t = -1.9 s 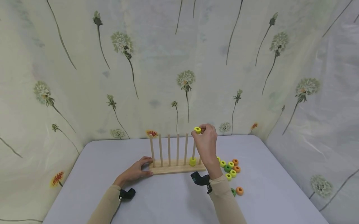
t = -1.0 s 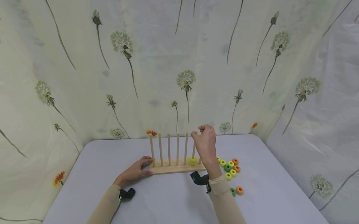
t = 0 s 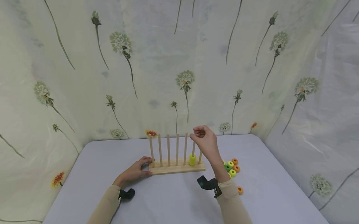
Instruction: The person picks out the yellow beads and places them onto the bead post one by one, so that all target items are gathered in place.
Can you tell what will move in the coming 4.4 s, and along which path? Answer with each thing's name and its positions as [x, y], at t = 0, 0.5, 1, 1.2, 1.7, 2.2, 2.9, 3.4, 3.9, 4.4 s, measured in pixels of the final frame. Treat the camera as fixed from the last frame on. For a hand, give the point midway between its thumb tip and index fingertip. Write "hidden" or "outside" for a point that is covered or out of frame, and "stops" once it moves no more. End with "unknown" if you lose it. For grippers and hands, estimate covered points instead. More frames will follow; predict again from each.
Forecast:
right hand: [198, 132] [197, 143] [208, 155] [214, 159] [230, 165] [239, 166] [238, 169] stops

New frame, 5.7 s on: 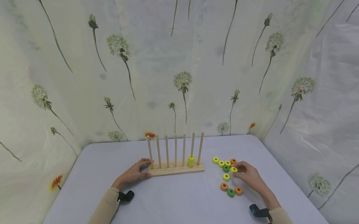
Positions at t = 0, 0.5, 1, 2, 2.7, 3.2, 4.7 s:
yellow bead: [234, 170] [236, 165] [236, 163] [207, 158] [203, 156] [207, 151] [199, 137]
right hand: [238, 168] [240, 162] [239, 160] [213, 157] [209, 154] [212, 150] [204, 136]

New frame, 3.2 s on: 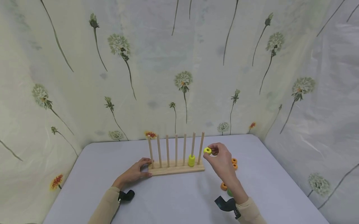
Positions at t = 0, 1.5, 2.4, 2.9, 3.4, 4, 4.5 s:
yellow bead: [208, 151] [200, 136] [196, 131] [196, 130] [195, 131] [192, 155] [192, 155]
right hand: [213, 150] [205, 136] [202, 130] stops

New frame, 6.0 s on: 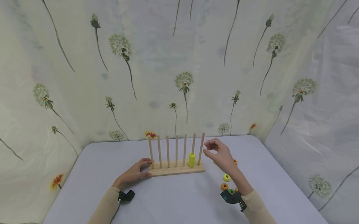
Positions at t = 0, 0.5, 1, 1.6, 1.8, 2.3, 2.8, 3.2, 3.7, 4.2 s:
right hand: [210, 146] [217, 159] [229, 167] [233, 168] [233, 169] [233, 172] [232, 173] [231, 174] [232, 174] [234, 171]

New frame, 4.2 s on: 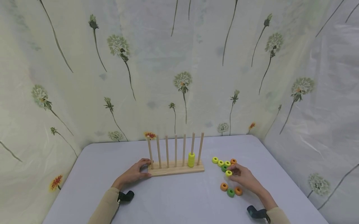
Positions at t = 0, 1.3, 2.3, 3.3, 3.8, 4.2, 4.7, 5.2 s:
yellow bead: [229, 173] [221, 163] [199, 157] [200, 147] [199, 147] [198, 143] [197, 136] [195, 131]
right hand: [233, 171] [226, 162] [204, 156] [205, 146] [204, 146] [203, 142] [202, 135] [200, 130]

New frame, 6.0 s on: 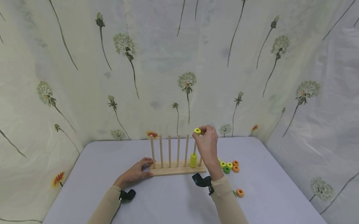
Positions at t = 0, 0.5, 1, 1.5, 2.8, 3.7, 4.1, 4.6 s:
yellow bead: [197, 131] [198, 132] [195, 153] stops
right hand: [203, 130] [203, 131] [202, 131] [203, 133] [206, 156] [232, 161] [237, 160] [237, 161]

